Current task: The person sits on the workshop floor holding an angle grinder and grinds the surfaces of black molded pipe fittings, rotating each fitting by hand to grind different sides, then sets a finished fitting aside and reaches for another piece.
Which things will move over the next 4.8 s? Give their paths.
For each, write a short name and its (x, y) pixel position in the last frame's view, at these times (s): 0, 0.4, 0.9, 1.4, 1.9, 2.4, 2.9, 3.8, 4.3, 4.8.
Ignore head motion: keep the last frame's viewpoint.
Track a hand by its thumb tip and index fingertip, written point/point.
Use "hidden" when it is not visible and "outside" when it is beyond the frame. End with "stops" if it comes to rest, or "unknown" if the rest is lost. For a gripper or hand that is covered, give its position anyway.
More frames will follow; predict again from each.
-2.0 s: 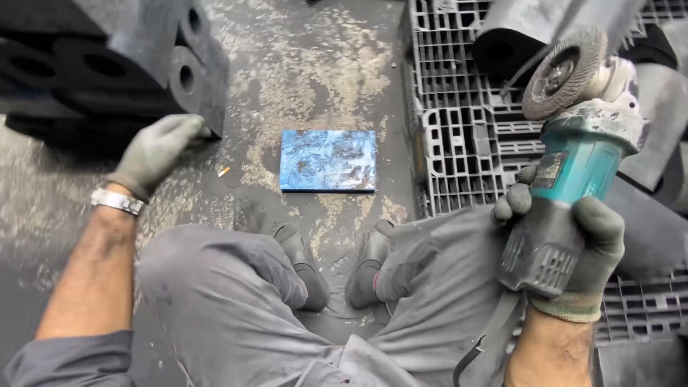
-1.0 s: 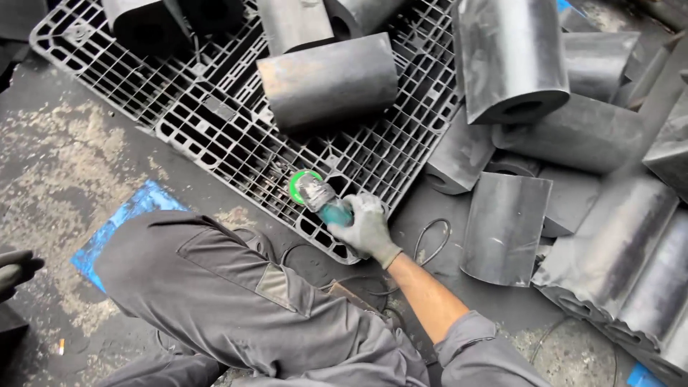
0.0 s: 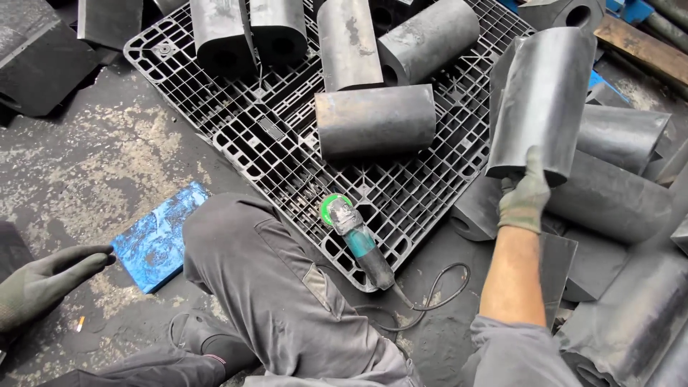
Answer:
black molded fitting with bore: (375, 123) (375, 123) (375, 123) (382, 123) (326, 137) (225, 144) (254, 149) (221, 140) (239, 180) (191, 245)
black molded fitting with bore: (541, 104) (471, 164) (435, 167) stops
worn blue rectangular plate: (161, 236) (161, 236) (161, 236) (161, 236) (161, 236) (199, 244) (204, 249) (217, 274) stops
left hand: (99, 256)/(105, 251) (104, 266)/(110, 261) (124, 280)/(128, 273) (139, 287)/(141, 283) (155, 281)/(163, 277) (235, 252)/(231, 254) (227, 244)/(194, 225) (217, 119)/(199, 97) (253, 170)/(222, 159) (189, 239)/(163, 227)
right hand: (537, 151)/(529, 156) (431, 210)/(449, 209) (440, 187)/(437, 192) (437, 92)/(450, 106) (379, 112)/(393, 96) (248, 140)/(273, 118) (297, 136)/(319, 125) (243, 174)/(258, 146) (260, 175)/(264, 130) (194, 226)/(177, 203)

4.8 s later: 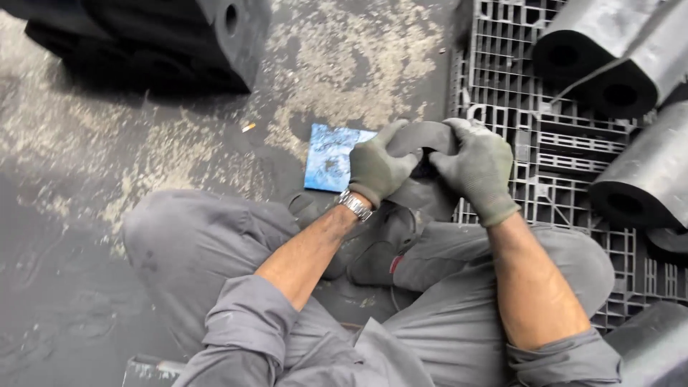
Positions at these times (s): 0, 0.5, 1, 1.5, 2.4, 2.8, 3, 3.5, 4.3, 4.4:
teal angle grinder with green disc: hidden hidden hidden hidden (680, 330) (514, 249) (492, 234) (483, 231) (465, 238) (460, 237)
black molded fitting with bore: (419, 167) (379, 152) stops
left hand: (413, 154)/(405, 120) (365, 138)/(352, 112) (378, 137)/(359, 104) (453, 196)/(454, 161) (477, 248)/(474, 231) (484, 350)/(478, 295) (471, 344)/(454, 284) (465, 349)/(450, 287) (452, 274)/(465, 278) (447, 270)/(461, 273)
right hand: (429, 152)/(444, 121) (378, 138)/(388, 107) (446, 143)/(458, 109) (556, 326)/(573, 325) (686, 293)/(667, 293) (527, 241)/(504, 225) (496, 231)/(475, 219) (461, 222)/(462, 218) (441, 229)/(450, 230) (435, 228)/(445, 226)

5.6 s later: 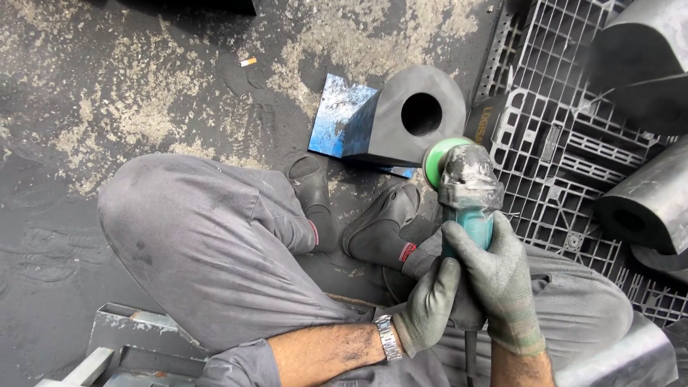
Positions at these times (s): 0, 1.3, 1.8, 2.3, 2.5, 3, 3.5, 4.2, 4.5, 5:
teal angle grinder with green disc: (468, 226) (433, 193) (432, 182) (430, 185) (456, 198) (447, 185) (437, 179) (446, 182) (415, 185) (440, 181)
left hand: (455, 267)/(467, 268) (425, 242)/(440, 232) (422, 234)/(437, 223) (412, 241)/(419, 223) (433, 236)/(445, 222) (433, 228)/(446, 226) (426, 220)/(445, 225) (424, 229)/(435, 216) (434, 231)/(449, 229) (424, 223)/(434, 217)
right hand: (455, 229)/(467, 220) (417, 203)/(431, 190) (410, 191)/(426, 180) (406, 194)/(424, 174) (424, 206)/(430, 186) (418, 185)/(438, 177) (413, 179)/(430, 169) (413, 184)/(430, 175) (391, 197)/(408, 177) (407, 187)/(425, 175)

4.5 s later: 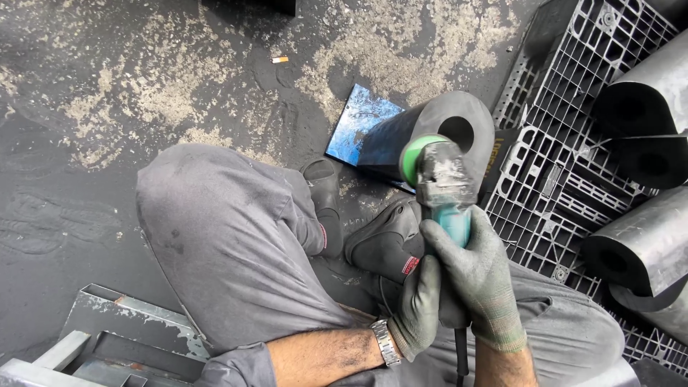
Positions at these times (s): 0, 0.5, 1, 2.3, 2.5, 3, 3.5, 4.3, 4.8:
teal angle grinder with green disc: (446, 220) (470, 221) (473, 224) (437, 231) (472, 247) (494, 249) (528, 303) (507, 320) (465, 305)
black molded fitting with bore: (430, 134) (430, 134) (430, 134) (430, 134) (430, 134) (430, 134) (430, 134) (441, 188) (453, 185)
left hand: (454, 267)/(465, 267) (444, 257)/(450, 252) (440, 254)/(453, 252) (460, 281)/(471, 290) (458, 276)/(468, 287) (464, 268)/(473, 271) (500, 261)/(467, 249) (463, 184)/(501, 161) (500, 143)/(485, 143)
right hand: (433, 229)/(446, 212) (447, 223)/(462, 213) (451, 223)/(465, 215) (428, 237)/(445, 225) (449, 245)/(462, 236) (480, 246)/(482, 238) (547, 309)/(518, 285) (514, 327)/(492, 305) (466, 314)/(458, 295)

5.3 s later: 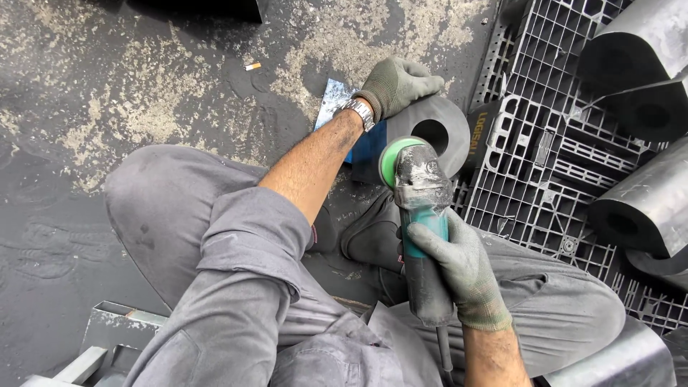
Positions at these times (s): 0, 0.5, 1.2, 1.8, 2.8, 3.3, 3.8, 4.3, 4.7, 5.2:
teal angle grinder with green disc: (424, 226) (420, 222) (472, 236) (518, 241) (475, 247) (474, 240) (466, 239) (449, 238) (457, 248) (439, 239)
left hand: (441, 88)/(431, 95) (442, 88)/(430, 94) (444, 88)/(433, 94) (426, 67)/(410, 89) (409, 142)/(416, 76) (430, 109)/(417, 81) (423, 96)/(421, 81) stops
right hand: (420, 230)/(418, 224) (421, 226)/(418, 220) (469, 229)/(457, 224) (525, 239)/(502, 227) (481, 239)/(460, 237) (478, 228)/(460, 228) (473, 226)/(455, 228) (459, 228)/(443, 227) (465, 241)/(448, 241) (445, 237)/(435, 233)

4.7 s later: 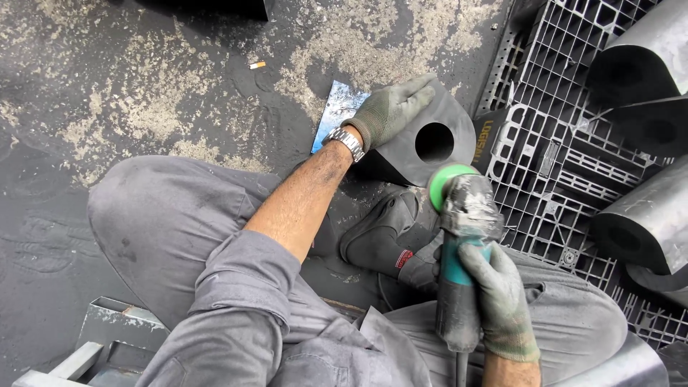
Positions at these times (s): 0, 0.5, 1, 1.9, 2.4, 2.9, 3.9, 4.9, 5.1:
teal angle grinder with green disc: (463, 253) (444, 243) (422, 226) (505, 263) (464, 269) (424, 259) (421, 238) (413, 226) (454, 247)
left hand: (433, 93)/(433, 75) (433, 92)/(432, 75) (436, 98)/(434, 81) (443, 112)/(431, 89) (422, 131)/(447, 92) (428, 144)/(445, 111) (448, 113)/(442, 108) stops
right hand: (471, 246)/(454, 245) (451, 241)/(440, 236) (427, 225)/(418, 217) (520, 257)/(499, 239) (471, 267)/(455, 258) (426, 258)/(419, 245) (422, 236)/(417, 230) (417, 226)/(411, 219) (454, 242)/(440, 237)

